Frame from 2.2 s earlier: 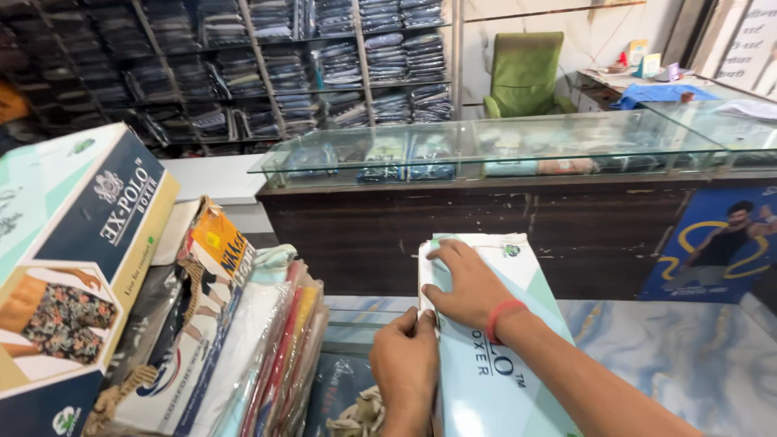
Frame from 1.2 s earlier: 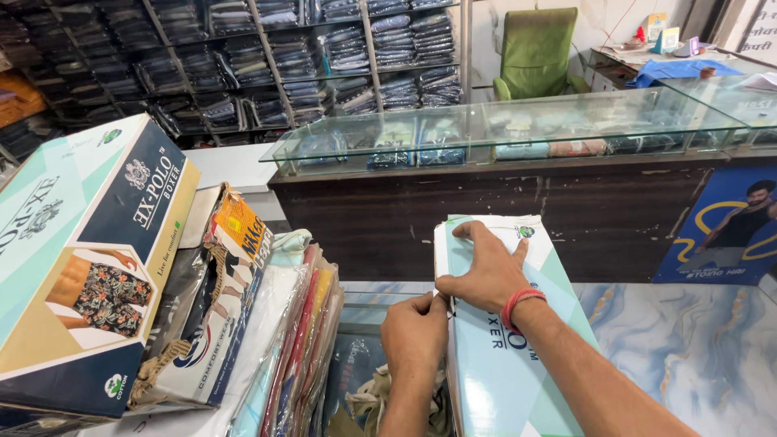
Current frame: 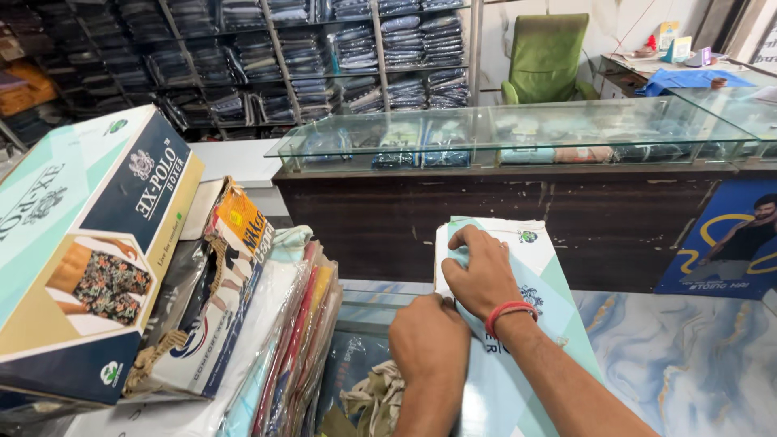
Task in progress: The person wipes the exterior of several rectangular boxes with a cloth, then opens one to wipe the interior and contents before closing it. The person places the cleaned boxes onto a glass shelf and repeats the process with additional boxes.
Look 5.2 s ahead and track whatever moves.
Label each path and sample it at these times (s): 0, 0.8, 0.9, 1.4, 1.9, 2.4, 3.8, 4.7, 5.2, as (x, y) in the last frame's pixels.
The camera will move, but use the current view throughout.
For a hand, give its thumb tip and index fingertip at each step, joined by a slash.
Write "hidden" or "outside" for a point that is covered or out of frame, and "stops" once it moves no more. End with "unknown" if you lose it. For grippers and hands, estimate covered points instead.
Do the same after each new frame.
mint green Ex-Polo boxer box: (516, 328) (513, 333) (513, 339) (512, 337) (505, 336) (508, 339) (517, 339) (524, 344) (517, 342)
left hand: (446, 299)/(441, 310) (473, 301)/(443, 322) (474, 311)/(447, 329) (443, 303)/(432, 308) (435, 296)/(432, 299) (442, 316)/(443, 307) (445, 307)/(437, 308) (483, 318)/(439, 317) (447, 306)/(442, 308)
right hand: (454, 261)/(457, 247) (490, 309)/(563, 296) (485, 309)/(565, 302) (463, 312)/(562, 294) (443, 312)/(527, 263) (443, 305)/(521, 258) (483, 308)/(536, 262) (542, 325)/(532, 337) (544, 329)/(546, 341)

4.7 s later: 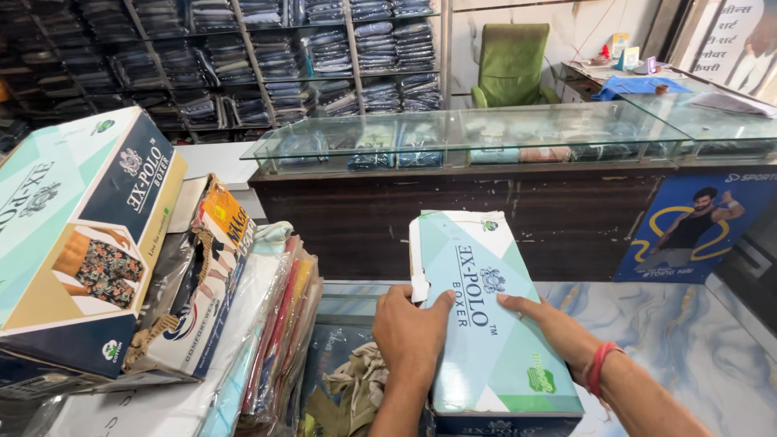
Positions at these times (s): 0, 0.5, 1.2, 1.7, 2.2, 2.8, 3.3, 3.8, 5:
mint green Ex-Polo boxer box: (486, 316) (478, 314) (479, 322) (474, 321) (515, 335) outside outside hidden outside
left hand: (450, 294)/(412, 296) (419, 286)/(415, 290) (417, 294)/(418, 305) (431, 297)/(401, 305) (513, 335)/(440, 313) outside outside unknown
right hand: (500, 298)/(493, 312) (502, 302)/(506, 315) (494, 310)/(499, 295) (492, 315)/(498, 327) (558, 351)/(543, 352) outside outside unknown

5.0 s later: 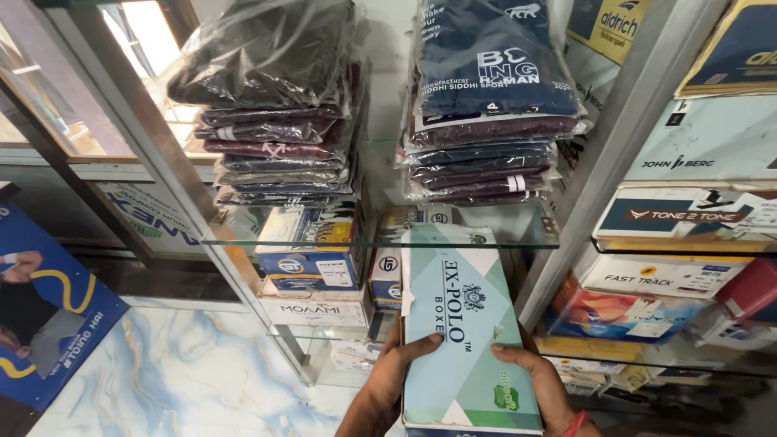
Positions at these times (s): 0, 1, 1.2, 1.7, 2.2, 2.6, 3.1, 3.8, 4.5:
mint green Ex-Polo boxer box: (464, 328) (435, 234) (434, 237) (424, 228) (413, 212) (407, 212) (417, 236) (417, 236) hidden
left hand: (437, 341)/(428, 311) (414, 231)/(411, 222) (414, 223)/(417, 223) (408, 205)/(392, 211) (401, 217)/(386, 202) (396, 232)/(381, 215) (376, 291)/(359, 265) outside/(120, 380) unknown
right hand: (498, 349)/(486, 328) (461, 234)/(447, 241) (460, 232)/(452, 222) (440, 212)/(447, 202) (420, 220)/(425, 207) (408, 234)/(415, 217) (385, 288)/(382, 263) (192, 402)/(162, 356) unknown

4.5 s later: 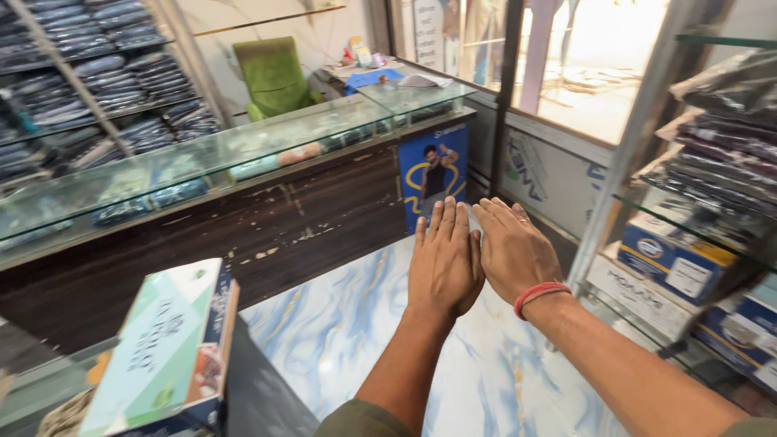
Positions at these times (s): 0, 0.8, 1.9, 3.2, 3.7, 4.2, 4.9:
mint green Ex-Polo boxer box: (164, 346) (164, 346) (137, 345) (147, 313) (169, 329) (162, 343) (139, 327)
beige wiping cloth: (70, 416) (70, 416) (100, 406) (99, 332) (135, 325) (129, 334) (110, 369)
left hand: (475, 234)/(459, 205) (258, 293)/(239, 269) (114, 395)/(97, 416) (134, 356)/(121, 345) (153, 358)/(137, 353) (150, 374)/(135, 373) (75, 371)/(108, 369)
right hand: (485, 231)/(478, 207) (267, 287)/(255, 265) (115, 378)/(129, 345) (108, 360)/(90, 341) (132, 346)/(150, 321) (138, 352)/(145, 325) (141, 384)/(124, 368)

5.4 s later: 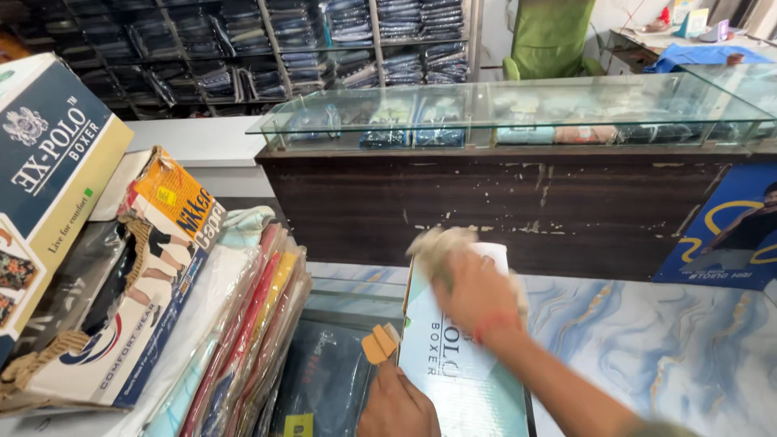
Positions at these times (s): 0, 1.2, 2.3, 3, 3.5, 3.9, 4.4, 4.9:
mint green Ex-Polo boxer box: (464, 346) (457, 330) (437, 378) (387, 355) (376, 346) (386, 347) (385, 347) (419, 369)
beige wiping cloth: (459, 261) (432, 362) (438, 315) (396, 311) (373, 302) (376, 261) (438, 240) (434, 323)
left hand: (400, 377)/(392, 367) (404, 365)/(391, 357) (375, 349)/(373, 363) (418, 372)/(344, 326) (428, 392)/(325, 344) (428, 389)/(326, 342) (423, 389)/(333, 346) (387, 375)/(344, 360)
right hand: (437, 284)/(452, 270) (451, 392)/(451, 350) (427, 347)/(445, 306) (398, 339)/(402, 297) (361, 330)/(352, 290) (373, 291)/(379, 260) (440, 247)/(440, 234) (432, 353)/(450, 316)

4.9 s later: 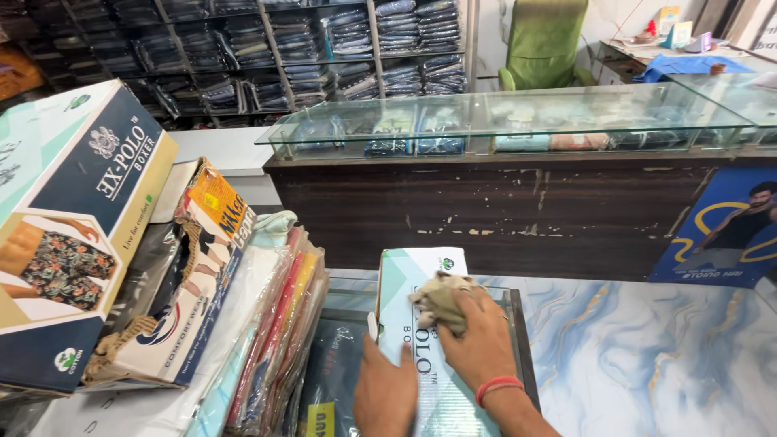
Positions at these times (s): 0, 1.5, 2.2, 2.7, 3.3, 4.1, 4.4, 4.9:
mint green Ex-Polo boxer box: (431, 342) (428, 324) (420, 322) (433, 323) (425, 320) (453, 352) (468, 371) (480, 368)
beige wiping cloth: (443, 301) (440, 381) (393, 303) (363, 266) (343, 361) stops
left hand: (402, 349)/(362, 338) (383, 330)/(368, 311) (389, 336)/(364, 319) (392, 333)/(367, 309) (398, 337)/(381, 311) (411, 360)/(385, 345) (424, 361)/(402, 350) (465, 360)/(435, 334)
right hand: (442, 327)/(457, 295) (442, 420)/(430, 405) (398, 329)/(399, 303) (367, 280)/(370, 262) (287, 346)/(291, 319) (470, 360)/(481, 362) (496, 385)/(495, 386) (519, 358)/(497, 376)

